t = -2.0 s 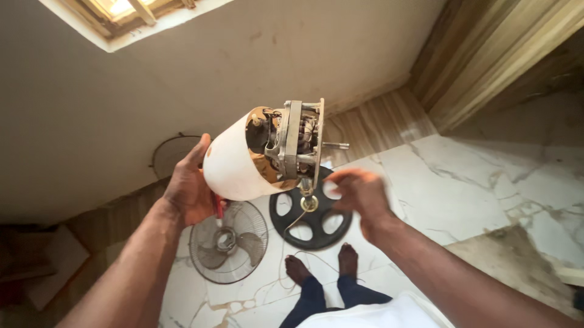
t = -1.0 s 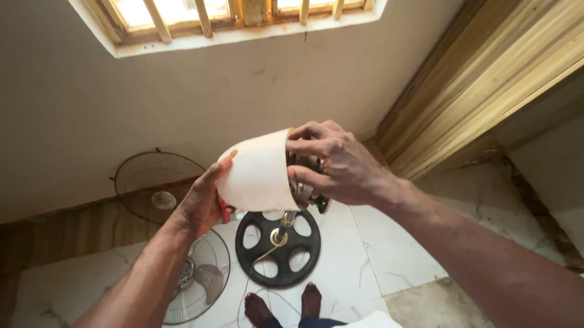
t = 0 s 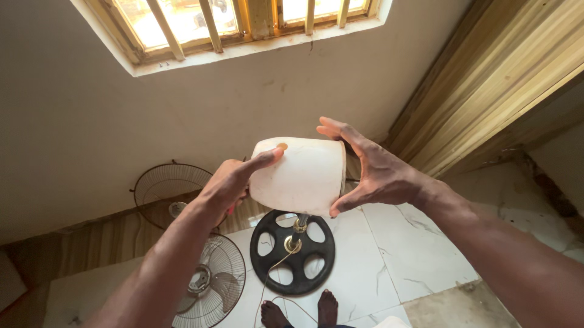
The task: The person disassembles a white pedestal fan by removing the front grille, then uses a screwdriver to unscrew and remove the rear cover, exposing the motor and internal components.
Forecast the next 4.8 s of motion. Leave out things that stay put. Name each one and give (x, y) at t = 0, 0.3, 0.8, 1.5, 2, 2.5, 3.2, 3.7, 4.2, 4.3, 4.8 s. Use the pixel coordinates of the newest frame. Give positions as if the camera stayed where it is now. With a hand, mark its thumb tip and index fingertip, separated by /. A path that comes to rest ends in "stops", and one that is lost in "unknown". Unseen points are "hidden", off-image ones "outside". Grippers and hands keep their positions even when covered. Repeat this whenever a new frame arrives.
white plastic motor cover: (297, 175) (298, 175) (294, 154) (280, 148) (280, 143) (281, 147) (279, 139) (299, 153) (336, 188) (343, 190) (348, 189)
red-handled screwdriver: (231, 209) (232, 206) (261, 234) (313, 230) (315, 228) (310, 234) (295, 224) (285, 217) (287, 230) (294, 233) (316, 237)
left hand: (275, 154)/(271, 187) (272, 153)/(266, 186) (263, 199)/(270, 194) (303, 195)/(302, 196) (300, 198)/(298, 194) (301, 195)/(306, 198) (298, 186)/(298, 188) (278, 186)/(282, 180) (285, 189)/(294, 198) (297, 194)/(305, 202) (319, 198)/(325, 201)
right hand: (334, 219)/(322, 120) (329, 217)/(314, 140) (328, 186)/(314, 122) (297, 176)/(309, 127) (295, 173)/(307, 127) (301, 177)/(316, 124) (301, 176)/(300, 123) (335, 182)/(315, 122) (388, 192)/(300, 156) (392, 187)/(305, 160) (362, 178)/(320, 137)

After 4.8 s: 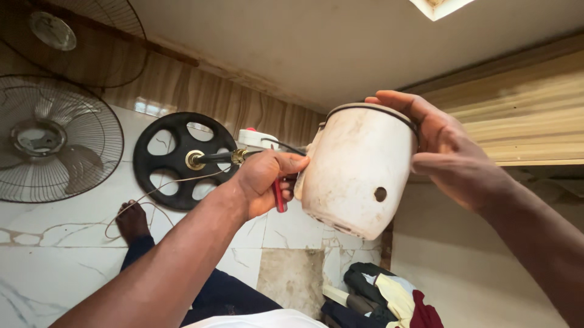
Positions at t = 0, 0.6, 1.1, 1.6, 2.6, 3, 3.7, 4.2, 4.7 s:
white plastic motor cover: (356, 169) (352, 171) (351, 169) (357, 153) (353, 147) (353, 146) (358, 139) (348, 146) (347, 154)
red-handled screwdriver: (278, 195) (285, 203) (282, 206) (279, 220) (295, 211) (288, 204) (264, 157) (282, 214) (283, 216)
left hand: (304, 156)/(308, 163) (310, 154)/(308, 179) (305, 155)/(308, 176) (296, 182)/(306, 176) (294, 167)/(306, 164) (285, 167)/(299, 153) (294, 160)/(295, 161) (285, 162)/(291, 176) (281, 167)/(292, 173)
right hand: (402, 173)/(377, 99) (364, 102)/(360, 112) (358, 100)/(355, 110) (371, 82)/(373, 92) (384, 79)/(377, 88) (386, 83)/(372, 93) (389, 76)/(369, 90) (384, 77)/(364, 92) (381, 79)/(370, 90)

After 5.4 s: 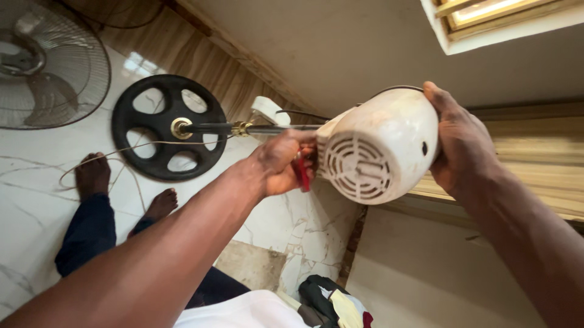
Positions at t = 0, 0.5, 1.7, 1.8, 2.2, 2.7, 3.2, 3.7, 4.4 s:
left hand: (326, 130)/(315, 143) (316, 157)/(326, 149) (319, 146)/(322, 159) (321, 151)/(323, 159) (321, 151)/(318, 161) (322, 148)/(325, 147) (322, 150)/(324, 147) (325, 149)/(321, 145) (317, 139)/(322, 139)
right hand: (433, 87)/(414, 94) (426, 82)/(414, 97) (425, 77)/(409, 92) (422, 76)/(408, 92) (431, 77)/(415, 93) (432, 80)/(418, 100) (431, 83)/(414, 100) (441, 88)/(422, 103) (436, 83)/(418, 100)

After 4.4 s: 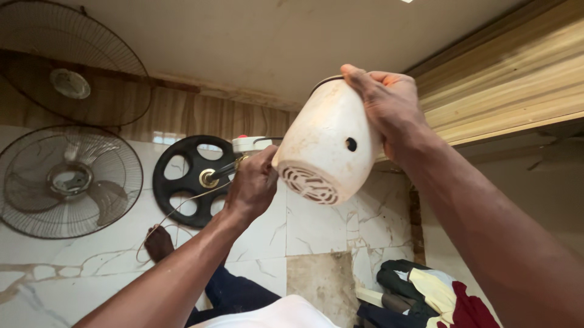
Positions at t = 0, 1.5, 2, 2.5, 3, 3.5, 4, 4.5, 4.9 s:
white plastic motor cover: (327, 142) (322, 146) (316, 150) (316, 152) (311, 146) (312, 149) (305, 147) (297, 148) (303, 152)
red-handled screwdriver: hidden hidden hidden hidden hidden hidden (230, 202) (241, 206) (250, 209)
left hand: (278, 160)/(285, 157) (280, 164)/(282, 159) (282, 160)/(283, 164) (277, 172)/(285, 166) (275, 171)/(272, 171) (279, 170)/(285, 179) (257, 163)/(262, 177) (256, 165)/(267, 176) (256, 163)/(267, 174)
right hand: (346, 68)/(342, 89) (349, 70)/(344, 97) (347, 75)/(345, 103) (349, 77)/(347, 104) (354, 71)/(354, 100) (361, 78)/(362, 104) (355, 77)/(355, 103) (348, 78)/(347, 100) (350, 79)/(349, 106)

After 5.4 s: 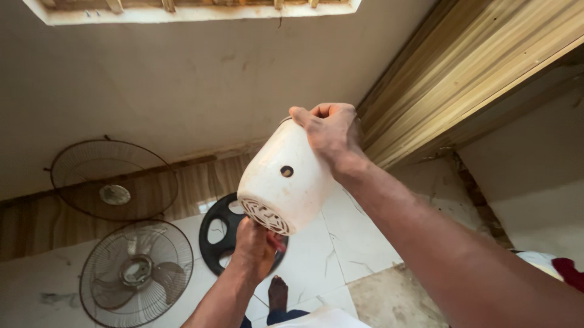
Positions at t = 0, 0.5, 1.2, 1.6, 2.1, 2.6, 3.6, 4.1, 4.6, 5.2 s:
white plastic motor cover: (286, 178) (281, 181) (286, 175) (287, 172) (288, 172) (301, 173) (289, 171) (295, 177) (284, 178) (282, 169)
red-handled screwdriver: (276, 242) (279, 243) (249, 239) (253, 239) (258, 239) (263, 239) (259, 241) (257, 242) (283, 242) (267, 238)
left hand: (272, 208)/(281, 212) (259, 205)/(271, 199) (254, 199)/(244, 204) (256, 196)/(253, 199) (247, 190)/(251, 196) (271, 207)/(259, 205) (249, 198)/(254, 197) (264, 203)/(256, 205) (259, 209)/(254, 226) (257, 205)/(256, 212)
right hand: (293, 112)/(304, 133) (290, 114)/(302, 136) (290, 110)/(299, 132) (290, 106)/(298, 125) (290, 105)/(299, 123) (291, 109)/(300, 125) (293, 104)/(296, 121) (287, 110)/(295, 127) (278, 105)/(287, 121) (280, 98)/(289, 119)

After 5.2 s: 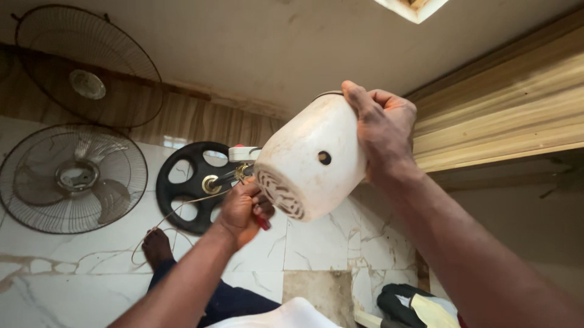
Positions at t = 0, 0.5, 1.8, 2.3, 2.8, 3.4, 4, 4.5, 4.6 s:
red-handled screwdriver: (262, 221) hidden hidden (241, 210) hidden hidden (256, 217) (248, 201) (250, 203)
left hand: (261, 183)/(259, 190) (260, 177)/(264, 175) (260, 164)/(263, 175) (254, 166)/(242, 176) (263, 175)/(244, 181) (280, 182)/(276, 175) (265, 189)/(272, 187) (262, 183)/(272, 176) (266, 181)/(275, 177)

